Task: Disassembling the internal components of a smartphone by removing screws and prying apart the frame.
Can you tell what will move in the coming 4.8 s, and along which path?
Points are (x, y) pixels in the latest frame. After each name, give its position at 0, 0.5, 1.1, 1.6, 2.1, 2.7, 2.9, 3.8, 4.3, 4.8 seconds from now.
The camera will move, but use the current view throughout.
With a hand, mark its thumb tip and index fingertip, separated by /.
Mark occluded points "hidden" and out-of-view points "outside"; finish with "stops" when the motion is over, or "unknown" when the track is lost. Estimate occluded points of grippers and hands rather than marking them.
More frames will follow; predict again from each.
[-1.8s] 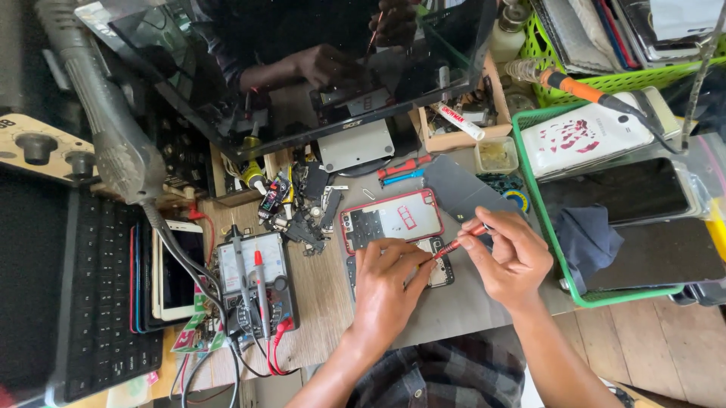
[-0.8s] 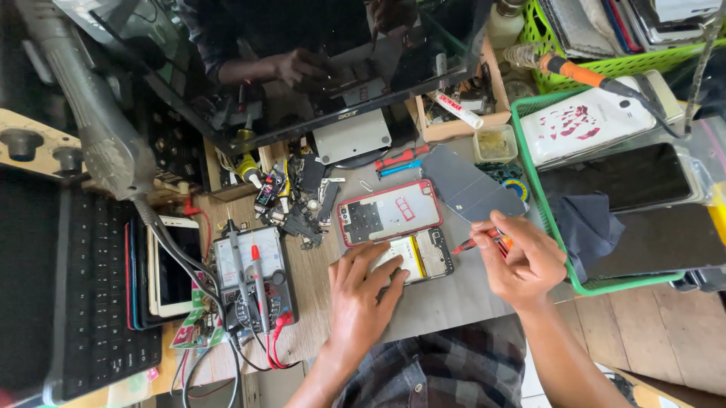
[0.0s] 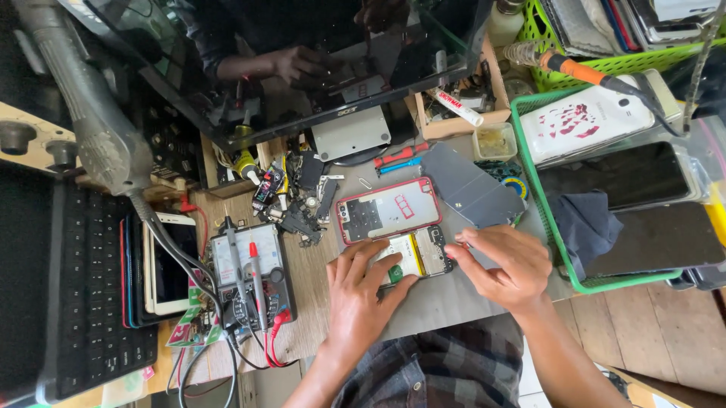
left hand: (414, 275)/(398, 258) (413, 273)/(397, 257) (412, 275)/(397, 257) (412, 275)/(397, 258) (412, 275)/(398, 258) (413, 276)/(398, 258) (413, 275)/(397, 259) (413, 275)/(397, 259) (411, 273)/(399, 256) (429, 255)/(427, 255)
right hand: (449, 245)/(466, 233) (444, 245)/(459, 235) (461, 244)/(463, 227) (463, 247)/(456, 240) (453, 250)/(440, 236) (452, 255)/(460, 227) (468, 247)/(466, 218) (465, 252)/(463, 218) (474, 241)/(484, 209) (474, 240)/(497, 206)

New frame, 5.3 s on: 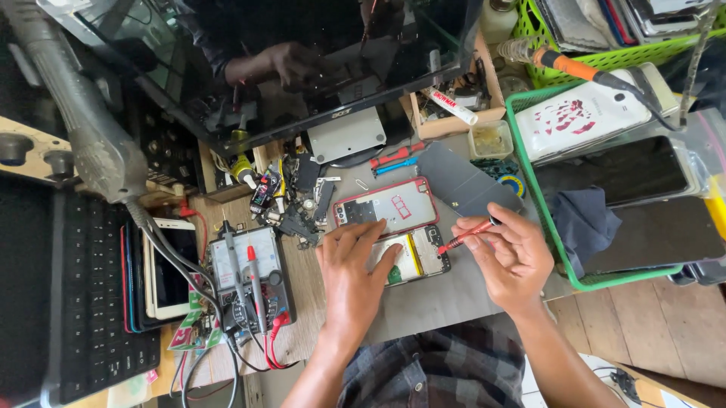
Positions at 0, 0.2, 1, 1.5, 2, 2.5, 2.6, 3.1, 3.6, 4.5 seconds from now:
red precision screwdriver: (467, 235) (465, 237) (431, 223) (429, 221) (440, 221) (477, 223) (481, 230) (479, 242) (472, 255) (468, 258)
left hand: (399, 246)/(384, 227) (384, 248)/(380, 242) (386, 247)/(382, 235) (397, 245)/(390, 230) (399, 229)/(397, 225) (395, 248)/(386, 229) (409, 273)/(387, 238) (412, 284)/(388, 241) (425, 285)/(414, 263) (420, 280)/(412, 263)
right hand: (469, 240)/(491, 206) (468, 242)/(490, 207) (430, 228)/(447, 201) (429, 227)/(450, 199) (443, 225)/(469, 199) (487, 224)/(523, 201) (488, 230)/(525, 205) (486, 243)/(514, 218) (471, 253)/(483, 243) (467, 252)/(483, 242)

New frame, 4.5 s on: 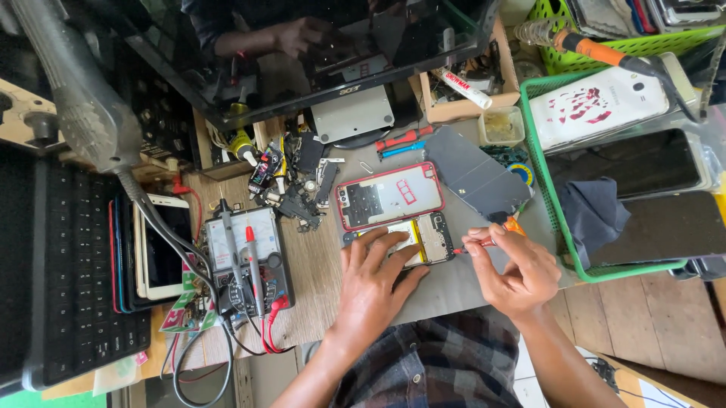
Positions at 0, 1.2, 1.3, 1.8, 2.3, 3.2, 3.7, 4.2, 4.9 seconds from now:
left hand: (425, 266)/(418, 249) (425, 266)/(416, 250) (425, 266)/(416, 249) (426, 266)/(417, 249) (426, 266)/(417, 248) (429, 268)/(419, 248) (440, 266)/(427, 245) (410, 227)/(406, 227) (419, 266)/(416, 257)
right hand: (475, 239)/(494, 229) (456, 246)/(478, 231) (456, 248)/(475, 233) (473, 246)/(467, 221) (469, 254)/(460, 231) (468, 250)/(488, 222) (485, 240)/(507, 209) (485, 237)/(511, 199) (467, 241)/(492, 222)

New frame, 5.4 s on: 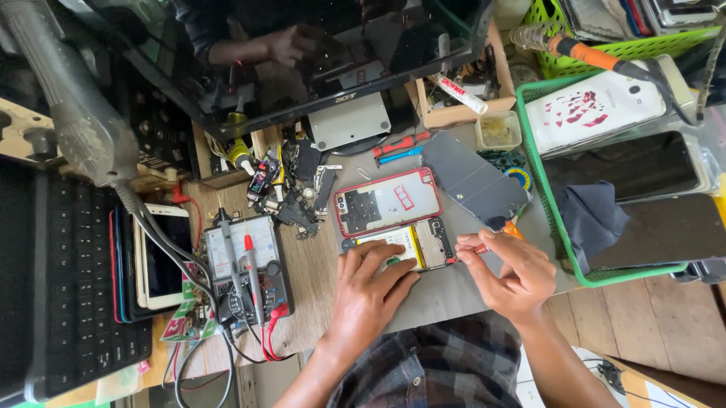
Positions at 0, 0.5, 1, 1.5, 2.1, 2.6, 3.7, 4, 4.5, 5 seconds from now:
red precision screwdriver: (470, 252) (465, 254) (461, 260) (455, 257) (459, 262) (458, 260) (463, 258) (466, 255) (477, 250) (473, 249)
left hand: (416, 273)/(412, 264) (416, 274)/(413, 263) (415, 273)/(411, 263) (416, 274)/(411, 264) (417, 274)/(411, 264) (417, 274)/(412, 264) (424, 277)/(415, 263) (444, 269)/(434, 254) (404, 222)/(401, 216) (379, 268)/(374, 261)
right hand: (464, 249)/(481, 233) (454, 253)/(474, 241) (450, 262)/(455, 252) (462, 262)/(458, 238) (451, 274)/(450, 260) (460, 263)/(460, 252) (457, 261)/(464, 244) (469, 253)/(491, 235) (475, 249)/(495, 226) (478, 245)/(495, 222)

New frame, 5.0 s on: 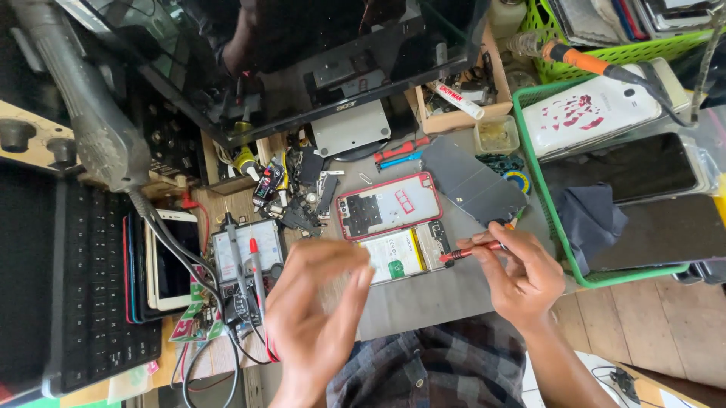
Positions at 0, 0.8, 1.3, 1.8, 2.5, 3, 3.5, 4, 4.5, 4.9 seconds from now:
red precision screwdriver: (471, 250) (451, 257) (437, 259) (433, 265) (430, 263) (431, 267) (438, 266) (436, 266) (440, 265) (449, 256)
left hand: (376, 267)/(370, 260) (345, 168)/(343, 170) unknown
right hand: (476, 246)/(492, 224) (444, 259)/(451, 242) (426, 265)/(427, 254) (429, 266)/(430, 256) (437, 271)/(419, 252) (432, 273)/(421, 256) (433, 272)/(433, 250) (443, 271)/(433, 248) (437, 274)/(435, 250) (451, 257)/(463, 233)

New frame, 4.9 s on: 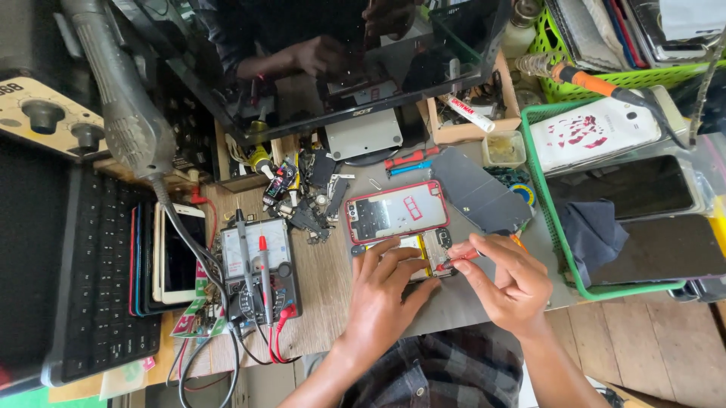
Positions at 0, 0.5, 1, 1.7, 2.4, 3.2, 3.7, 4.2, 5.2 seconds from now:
red precision screwdriver: (458, 260) (490, 240) (501, 237) (503, 263) (493, 262) (493, 264) (497, 302) (489, 303) (524, 264)
left hand: (436, 279)/(427, 266) (413, 233)/(414, 228) (410, 224)/(411, 208) (436, 276)/(428, 258) (438, 271)/(428, 256) (424, 266)/(424, 259) (435, 277)/(429, 262) (435, 275)/(425, 258) (436, 276)/(437, 260)
right hand: (460, 261)/(474, 237) (497, 245)/(526, 220) (510, 242)/(540, 220) (503, 239)/(505, 207) (492, 241)/(491, 211) (494, 242)/(492, 211) (508, 280)/(511, 248) (502, 279)/(503, 247) (539, 263)/(557, 242)

